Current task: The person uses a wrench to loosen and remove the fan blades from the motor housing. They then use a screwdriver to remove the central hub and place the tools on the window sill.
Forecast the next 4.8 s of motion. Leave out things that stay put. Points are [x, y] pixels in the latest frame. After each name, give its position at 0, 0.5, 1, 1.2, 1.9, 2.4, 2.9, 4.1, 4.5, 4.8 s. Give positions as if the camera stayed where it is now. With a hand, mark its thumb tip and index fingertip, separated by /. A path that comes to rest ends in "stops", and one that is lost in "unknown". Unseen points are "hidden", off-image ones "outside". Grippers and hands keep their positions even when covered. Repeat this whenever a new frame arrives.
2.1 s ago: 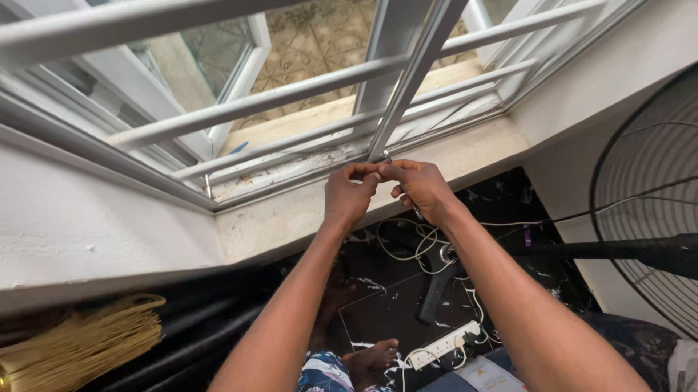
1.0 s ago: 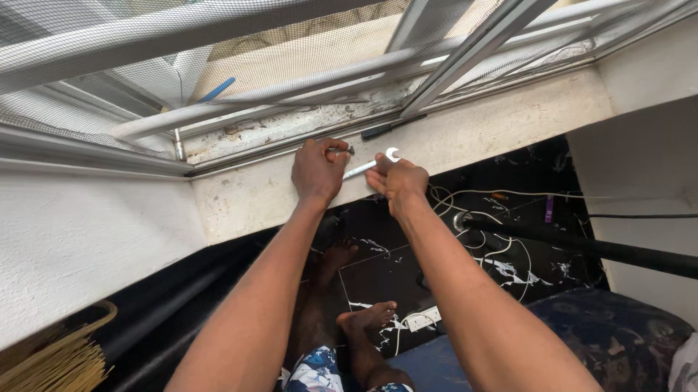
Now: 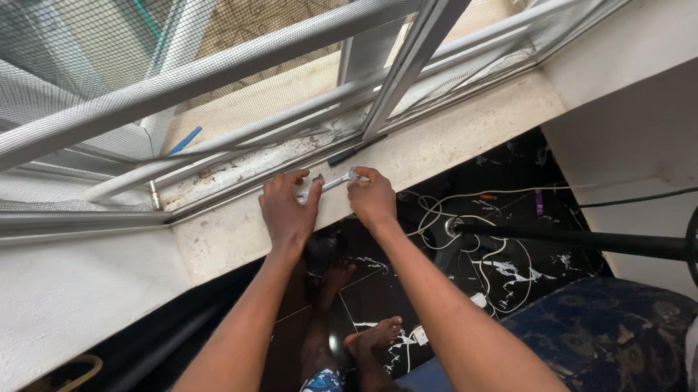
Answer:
silver open-ended wrench: [333, 183] [379, 197] [379, 197] [379, 197] hidden hidden hidden hidden hidden hidden
black-handled screwdriver: [353, 150] [372, 150] [394, 169] [501, 193] outside outside outside outside outside outside
left hand: [321, 184]/[307, 177] [351, 171]/[357, 158] [398, 185]/[389, 175] [503, 225]/[495, 213] outside outside outside outside outside outside
right hand: [349, 184]/[357, 171] [399, 202]/[399, 192] [442, 212]/[434, 208] [512, 214]/[489, 196] outside outside outside outside outside outside

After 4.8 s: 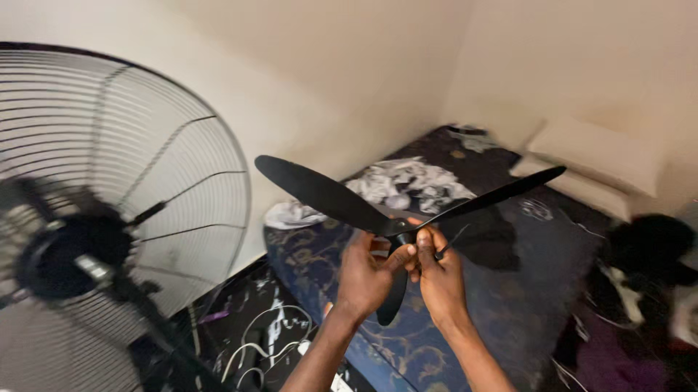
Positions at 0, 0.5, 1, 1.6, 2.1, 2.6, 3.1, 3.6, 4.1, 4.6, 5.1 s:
black-handled screwdriver: [447, 246] outside outside outside outside hidden hidden hidden hidden hidden outside
black three-blade fan propeller: [400, 231] outside outside outside outside outside outside hidden outside outside outside
left hand: [412, 250]/[398, 229] outside outside outside outside outside outside outside outside outside outside
right hand: [422, 234]/[406, 224] outside outside outside outside unknown

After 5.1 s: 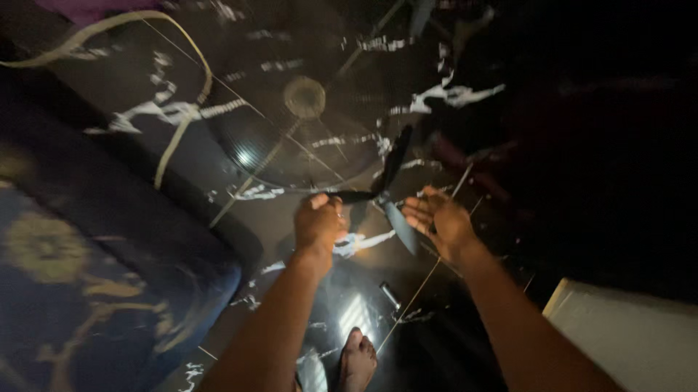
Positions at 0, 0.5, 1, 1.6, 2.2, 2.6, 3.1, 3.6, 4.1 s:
black-handled screwdriver: [455, 192] [372, 223] [144, 281] outside hidden hidden hidden hidden hidden
left hand: [336, 202]/[331, 197] [249, 254]/[254, 241] outside unknown
right hand: [436, 193]/[424, 189] [354, 218]/[342, 213] [100, 294]/[109, 291] outside unknown

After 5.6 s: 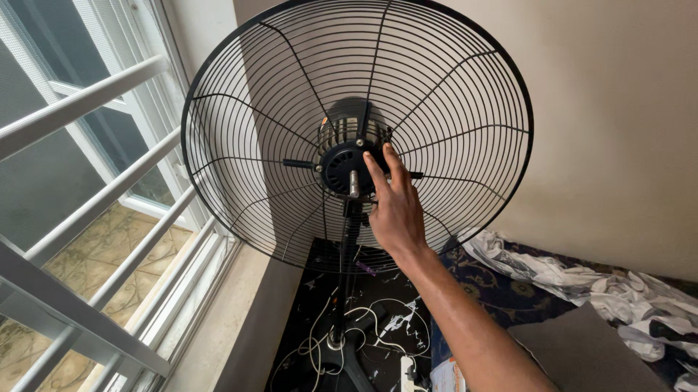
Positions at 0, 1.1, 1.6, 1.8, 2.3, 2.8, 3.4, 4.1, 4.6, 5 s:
black-handled screwdriver: hidden [373, 189] [377, 187] [376, 188] [382, 193] [387, 191] [386, 195] [414, 197] [402, 197] [397, 216]
left hand: [316, 373]/[306, 358] [344, 172]/[338, 185] [353, 164]/[363, 183] [356, 172]/[347, 192] [360, 158]/[368, 112] [359, 161]/[377, 116] [359, 167]/[365, 113] [352, 173]/[361, 147] [345, 172]/[360, 186] [368, 202]/[386, 212]
right hand: [384, 196]/[369, 154] [387, 198]/[382, 151] [390, 200]/[389, 146] [389, 203]/[389, 148] [395, 205]/[394, 153] [395, 205]/[395, 155] [393, 206]/[388, 161] [412, 207]/[413, 192] [405, 206]/[391, 204] [403, 208]/[386, 219]

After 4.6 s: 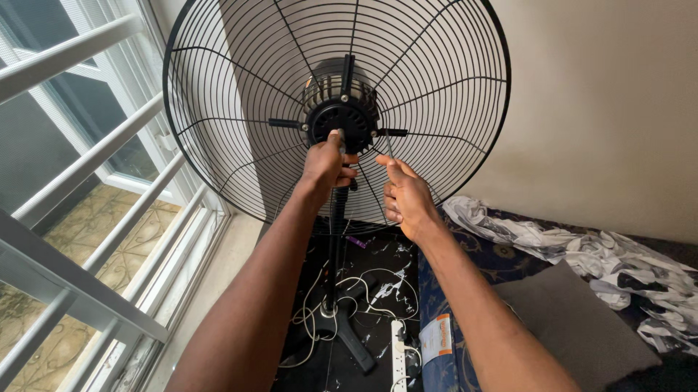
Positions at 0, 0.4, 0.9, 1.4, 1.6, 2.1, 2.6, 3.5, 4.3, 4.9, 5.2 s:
black-handled screwdriver: [390, 156] [385, 176] [384, 164] [381, 163] [381, 165] [383, 162] [382, 154] [398, 167] [392, 173] stops
left hand: [333, 131]/[348, 147] [356, 162]/[374, 172] [382, 156]/[390, 160] [380, 156]/[383, 166] [378, 156]/[386, 161] [380, 155]/[388, 157] [382, 152]/[387, 154] [387, 145]/[393, 158] [394, 157]/[396, 169] [396, 161]/[395, 170] [397, 166]/[395, 174]
right hand: [393, 165]/[379, 163] [391, 167]/[374, 178] [392, 166]/[380, 183] [391, 167]/[382, 181] [391, 166]/[381, 181] [391, 165]/[381, 178] [386, 158]/[379, 175] [395, 175]/[400, 181] [402, 185]/[397, 194] stops

